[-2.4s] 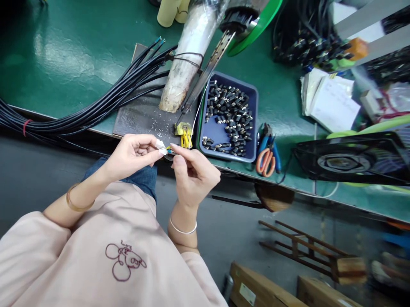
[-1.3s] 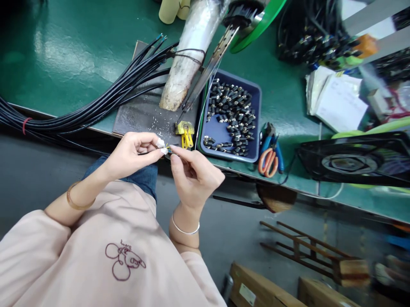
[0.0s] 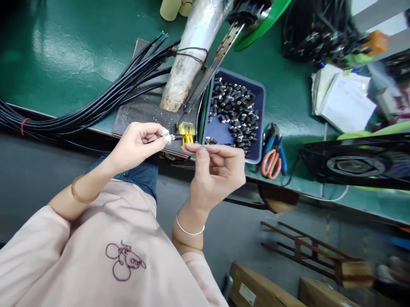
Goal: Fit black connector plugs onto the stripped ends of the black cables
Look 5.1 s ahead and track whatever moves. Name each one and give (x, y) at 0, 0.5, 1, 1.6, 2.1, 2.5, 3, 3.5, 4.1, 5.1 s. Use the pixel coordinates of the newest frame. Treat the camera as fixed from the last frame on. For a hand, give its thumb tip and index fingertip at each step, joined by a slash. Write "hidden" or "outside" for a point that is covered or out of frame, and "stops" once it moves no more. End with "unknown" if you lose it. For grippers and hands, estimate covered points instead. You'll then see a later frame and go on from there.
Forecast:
black cable with stripped end: (152, 139) (157, 134) (156, 132) (156, 130) (156, 131) (155, 136) (154, 139) (154, 138) stops
black connector plug: (178, 137) (182, 132) (182, 129) (181, 126) (180, 129) (181, 132) (180, 134) (179, 133) (181, 126) (180, 128)
silver solder wire: (201, 107) (213, 94) (211, 92) stops
left hand: (175, 143)/(163, 150) (181, 137)/(167, 145) (179, 134)/(167, 139) (175, 132)/(168, 137) (171, 137)/(165, 141) (172, 138)/(166, 144) (174, 138)/(166, 146) (172, 139)/(162, 146) (172, 133)/(166, 138) (172, 135)/(165, 140)
right hand: (200, 147)/(204, 149) (183, 143)/(181, 148) (183, 139)/(181, 144) (183, 134)/(181, 142) (181, 139)/(181, 145) (181, 141)/(182, 145) (181, 142)/(181, 146) (180, 141)/(180, 147) (180, 135)/(180, 139) (181, 138)/(181, 144)

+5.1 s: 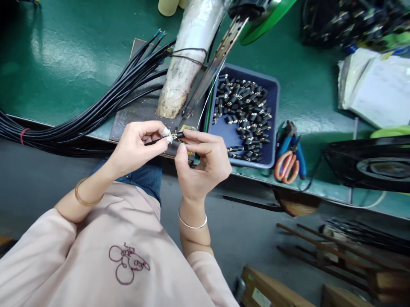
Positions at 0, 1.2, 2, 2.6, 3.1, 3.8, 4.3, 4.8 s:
black cable with stripped end: (153, 142) (153, 144) (154, 139) (153, 140) (150, 176) (137, 190) (128, 190) (51, 153)
black connector plug: (179, 135) (179, 138) (181, 132) (178, 135) (171, 176) (153, 192) (153, 196) (71, 142)
yellow clip with pad: (189, 130) (189, 130) (189, 130) (189, 130) (189, 130) (179, 138) (180, 136) (179, 142)
silver solder wire: (209, 96) (208, 98) (210, 95) (211, 94) (227, 99) (223, 105) (212, 101) (221, 100)
left hand: (171, 142)/(164, 147) (169, 143)/(159, 152) (171, 138)/(165, 145) (171, 141)/(164, 146) (160, 179)/(159, 184) (143, 191)/(147, 192) (141, 196)/(145, 197) (72, 159)/(70, 153)
right hand: (181, 145)/(180, 152) (179, 144)/(179, 149) (180, 139)/(177, 143) (177, 144)/(174, 150) (219, 150)/(210, 152) (174, 143)/(181, 159) (175, 152)/(184, 167) (177, 152)/(183, 166)

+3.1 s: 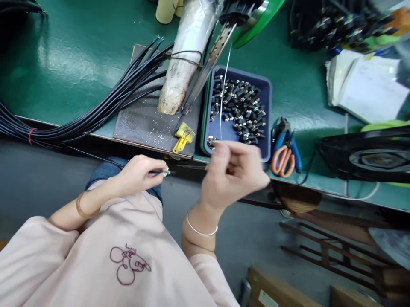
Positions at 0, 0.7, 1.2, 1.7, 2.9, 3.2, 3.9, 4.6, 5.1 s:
black cable with stripped end: (152, 172) (139, 188) (132, 186) (64, 145) (157, 132) (157, 132) (155, 135) (154, 135) (156, 148)
black connector plug: (172, 172) (155, 189) (156, 190) (82, 135) (183, 126) (183, 126) (180, 129) (178, 129) (183, 144)
yellow clip with pad: (184, 136) (179, 136) (180, 132) (179, 138) (200, 121) stops
silver solder wire: (222, 96) (220, 102) (209, 98) (217, 97) (222, 81) (222, 80) (222, 82) (218, 80) (212, 88)
left hand: (162, 176)/(161, 180) (146, 189)/(150, 190) (144, 191)/(148, 192) (83, 150)/(81, 145) (172, 135)/(168, 140) (172, 135)/(168, 140) (172, 138)/(166, 142) (171, 137)/(164, 143) (168, 151)/(169, 156)
right hand: (217, 142)/(209, 145) (175, 141)/(182, 155) (176, 147)/(185, 161) (178, 148)/(184, 161) (183, 137)/(184, 143) (183, 139)/(183, 144) (182, 140)/(181, 149) (180, 141)/(180, 150) (200, 141)/(201, 142)

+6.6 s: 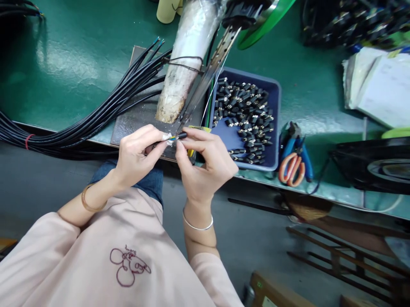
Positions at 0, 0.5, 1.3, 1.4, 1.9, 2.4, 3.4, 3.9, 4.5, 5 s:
black cable with stripped end: (156, 144) (155, 144) (154, 162) (153, 165) (143, 159) (148, 159) (147, 153) (153, 147) (154, 139) (154, 141)
black connector plug: (182, 136) (182, 137) (183, 157) (181, 162) (173, 161) (172, 152) (173, 152) (178, 144) (180, 136) (179, 139)
silver solder wire: (211, 92) (215, 89) (225, 101) (217, 97) (210, 99) (212, 101) (207, 115) (218, 91) (224, 88) (224, 86)
left hand: (170, 141)/(170, 144) (169, 141)/(170, 144) (166, 159)/(171, 163) (168, 163)/(174, 165) (168, 166)/(159, 167) (162, 157)/(163, 160) (170, 157)/(165, 160) (173, 149)/(167, 153) (178, 142)/(168, 144) (181, 146)/(168, 146)
right hand: (179, 142)/(177, 147) (179, 146)/(178, 154) (198, 157)/(191, 156) (185, 156)/(182, 169) (171, 161)/(171, 152) (166, 154)/(167, 159) (243, 177)/(255, 167) (178, 153)/(175, 159) (180, 147)/(178, 155) (181, 150)/(179, 156)

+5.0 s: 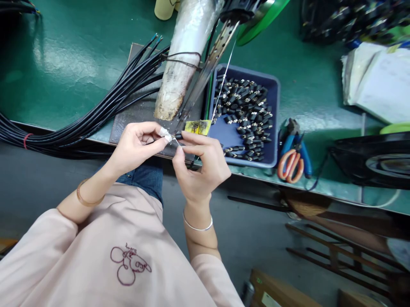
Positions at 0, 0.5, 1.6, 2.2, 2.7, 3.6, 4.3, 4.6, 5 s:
silver solder wire: (223, 83) (223, 82) (218, 83) (217, 83) (217, 82) (218, 83) (215, 83) stops

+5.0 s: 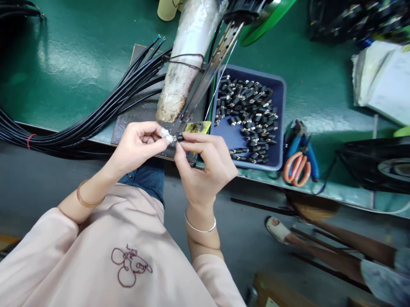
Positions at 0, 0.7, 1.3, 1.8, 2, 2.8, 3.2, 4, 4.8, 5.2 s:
black cable with stripped end: (153, 138) (154, 137) (155, 140) (151, 157) (149, 182) hidden hidden hidden hidden hidden
black connector plug: (179, 137) (181, 137) (180, 140) (176, 157) (166, 187) hidden hidden hidden hidden hidden
silver solder wire: (217, 84) (217, 83) (218, 85) (216, 89) (215, 89) (245, 124) (246, 95) (211, 117) (208, 106) (208, 105)
black cable with stripped end: hidden hidden hidden hidden hidden (126, 93) (124, 138) (146, 154) (159, 160) (162, 161)
left hand: (185, 146)/(168, 146) (187, 144)/(169, 144) (178, 146)/(168, 148) (174, 159)/(165, 162) (157, 186)/(156, 192) (141, 95)/(129, 94) (146, 150)/(137, 139) (170, 159)/(161, 150) (177, 162)/(175, 166) (176, 163)/(175, 164)
right hand: (181, 144)/(177, 152) (180, 142)/(177, 148) (180, 148)/(180, 157) (179, 152)/(179, 157) (183, 154)/(182, 157) (220, 191)/(225, 183) (246, 138)/(251, 145) (222, 153)/(233, 165) (181, 159)/(179, 159) (181, 161)/(179, 161)

